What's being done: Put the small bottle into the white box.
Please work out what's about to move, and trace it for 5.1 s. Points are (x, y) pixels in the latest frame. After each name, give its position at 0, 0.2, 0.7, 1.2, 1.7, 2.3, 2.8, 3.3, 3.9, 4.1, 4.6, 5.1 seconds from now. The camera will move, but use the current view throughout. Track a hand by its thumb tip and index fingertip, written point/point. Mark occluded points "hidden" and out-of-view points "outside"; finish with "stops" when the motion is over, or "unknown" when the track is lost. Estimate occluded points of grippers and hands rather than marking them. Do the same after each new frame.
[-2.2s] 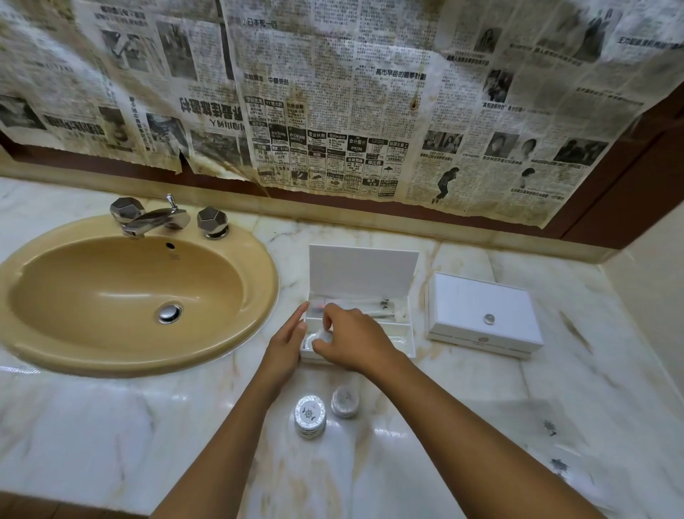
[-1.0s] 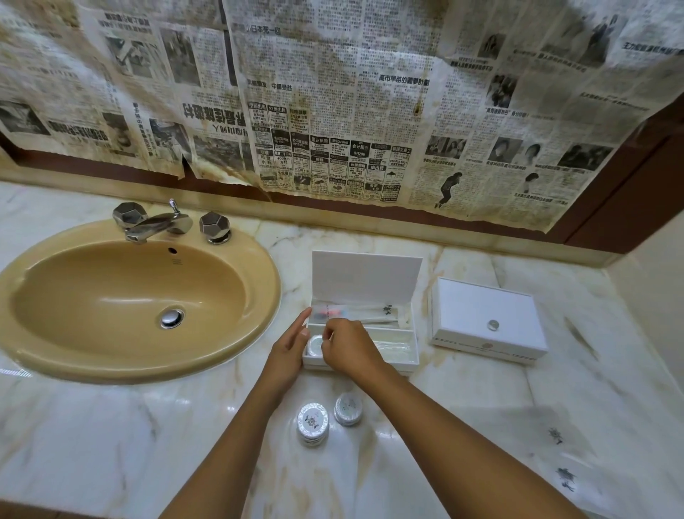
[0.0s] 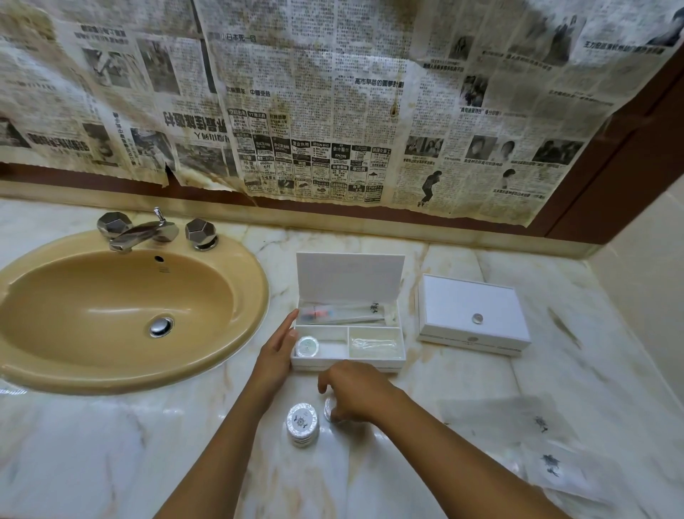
small round pale container: (330, 407) (329, 404) (308, 346) (307, 345) (303, 345) (306, 346) (306, 346) (306, 346) hidden hidden hidden hidden
small round pale container: hidden hidden (337, 407) (337, 407) (337, 407) (337, 407) (330, 407) (313, 377) (307, 344) stops
right hand: (332, 408)/(319, 381) (333, 405)/(322, 386) (299, 351)/(304, 337) (307, 342)/(315, 327) (312, 337)/(309, 329) (316, 367)/(311, 370) (329, 414)/(320, 384) (305, 382)/(303, 365) (305, 338)/(316, 328) (308, 336)/(317, 324) (308, 340)/(310, 330) (317, 360)/(304, 359)

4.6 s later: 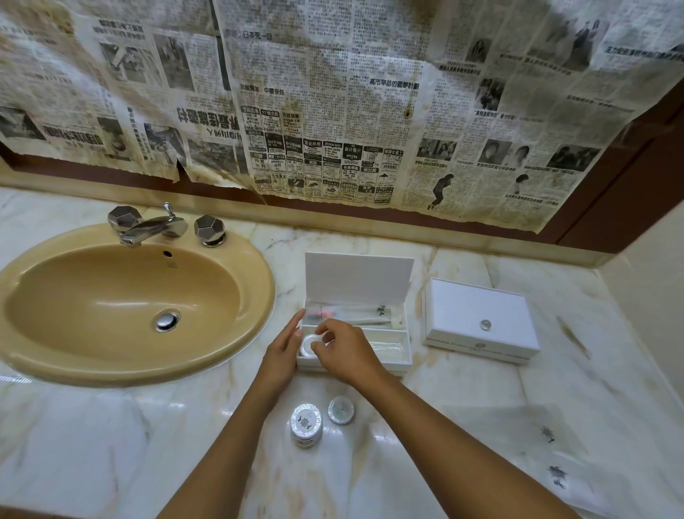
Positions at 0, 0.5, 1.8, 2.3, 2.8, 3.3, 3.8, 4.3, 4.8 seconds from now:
small round pale container: (341, 410) (341, 410) (320, 339) (310, 343) stops
small round white container with logo: (306, 419) (306, 419) (306, 419) (306, 419) (306, 419) (296, 425) (302, 404) (302, 401) (332, 341)
right hand: (314, 341)/(316, 330) (322, 361)/(310, 359) (314, 339)/(320, 324) (321, 335)/(318, 325) (318, 368)/(302, 369) (298, 443)/(288, 407) (308, 413)/(300, 391) (307, 399)/(299, 381) (324, 344)/(334, 329)

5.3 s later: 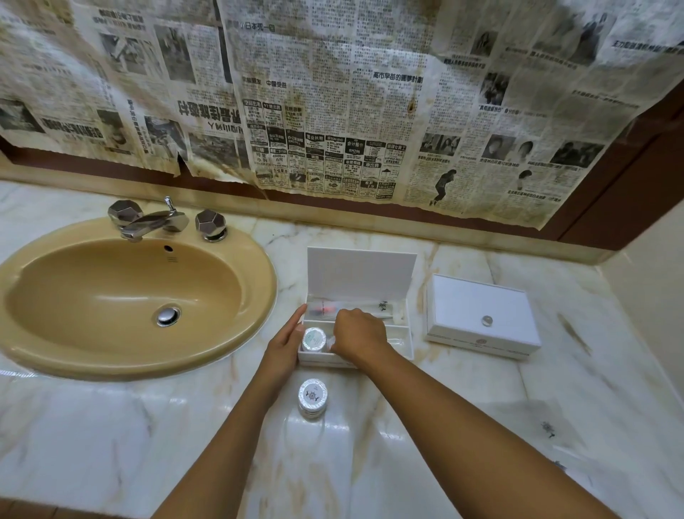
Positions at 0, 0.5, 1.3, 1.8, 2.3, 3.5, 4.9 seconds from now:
small round white container with logo: (312, 393) (312, 393) (308, 390) (308, 385) (336, 339) hidden hidden
small round white container with logo: hidden hidden hidden hidden (313, 395) (313, 395) (336, 339)
right hand: (339, 336)/(340, 325) (336, 338)/(340, 326) (303, 390)/(297, 373) (309, 390)/(303, 376) (331, 340)/(339, 330) (311, 347)/(304, 343) (330, 341)/(341, 337)

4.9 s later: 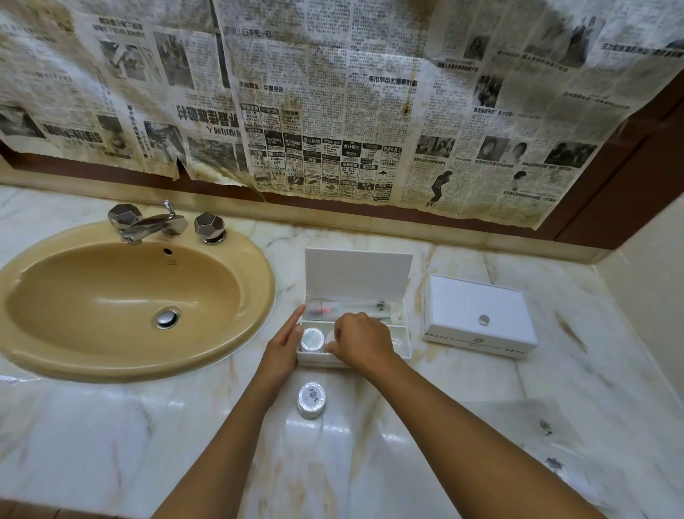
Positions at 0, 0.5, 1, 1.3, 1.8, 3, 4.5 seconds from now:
small round white container with logo: (311, 397) (311, 397) (311, 397) (306, 392) (306, 396) (333, 339) (338, 345)
right hand: (328, 341)/(339, 337) (342, 336)/(339, 331) (313, 339)/(307, 336) (299, 394)/(295, 376) (304, 399)/(295, 380) (326, 338)/(338, 331) (307, 401)/(304, 390)

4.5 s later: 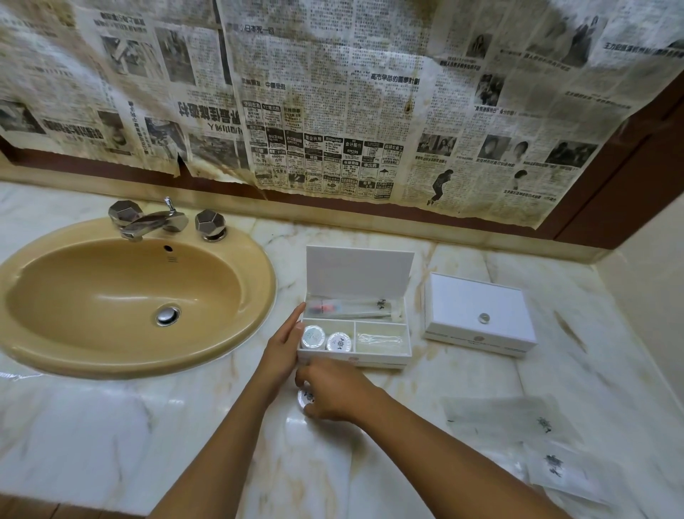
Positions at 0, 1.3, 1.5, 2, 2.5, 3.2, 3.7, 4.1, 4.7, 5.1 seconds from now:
small round white container with logo: (307, 396) (333, 340) (333, 339) (338, 339) (338, 339) hidden hidden hidden hidden hidden
small round white container with logo: hidden (311, 398) (311, 398) (311, 398) (309, 397) (339, 331) (335, 339) stops
small round white container with logo: hidden hidden hidden hidden hidden (311, 400) (311, 400) (311, 400) (307, 399) (302, 381)
right hand: (308, 398)/(305, 387) (346, 335)/(342, 341) (348, 338)/(344, 343) (313, 367)/(304, 365) (309, 402)/(305, 383) (331, 336)/(339, 317) (340, 330)/(337, 337) (313, 356)/(313, 360) (306, 409)/(300, 379) (296, 386)/(299, 370)

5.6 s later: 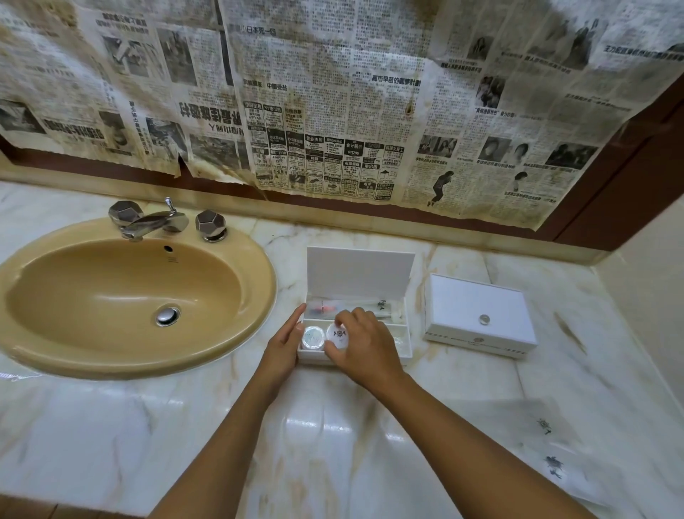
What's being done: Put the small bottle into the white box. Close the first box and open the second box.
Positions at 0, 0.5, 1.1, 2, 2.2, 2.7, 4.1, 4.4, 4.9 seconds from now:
white hinged box: (357, 325) (357, 325) (356, 326) (356, 328) (349, 329) (350, 311) (354, 291) stops
white hinged box: (480, 317) (480, 317) (480, 317) (480, 317) (480, 317) (480, 317) (485, 312) (487, 312) (497, 325)
left hand: (301, 323)/(308, 303) (301, 323)/(306, 302) (304, 322)/(307, 301) (307, 318)/(307, 304) (311, 320)/(306, 303) (310, 294)/(304, 285) (452, 297)/(440, 281) (457, 297)/(447, 282) (454, 311)/(449, 294)
right hand: (327, 343)/(339, 329) (330, 335)/(337, 342) (348, 275)/(346, 246) (339, 332)/(337, 328) (370, 313)/(383, 290) (380, 301)/(408, 291) (512, 305)/(531, 294) (512, 307)/(527, 297) (529, 320)/(538, 299)

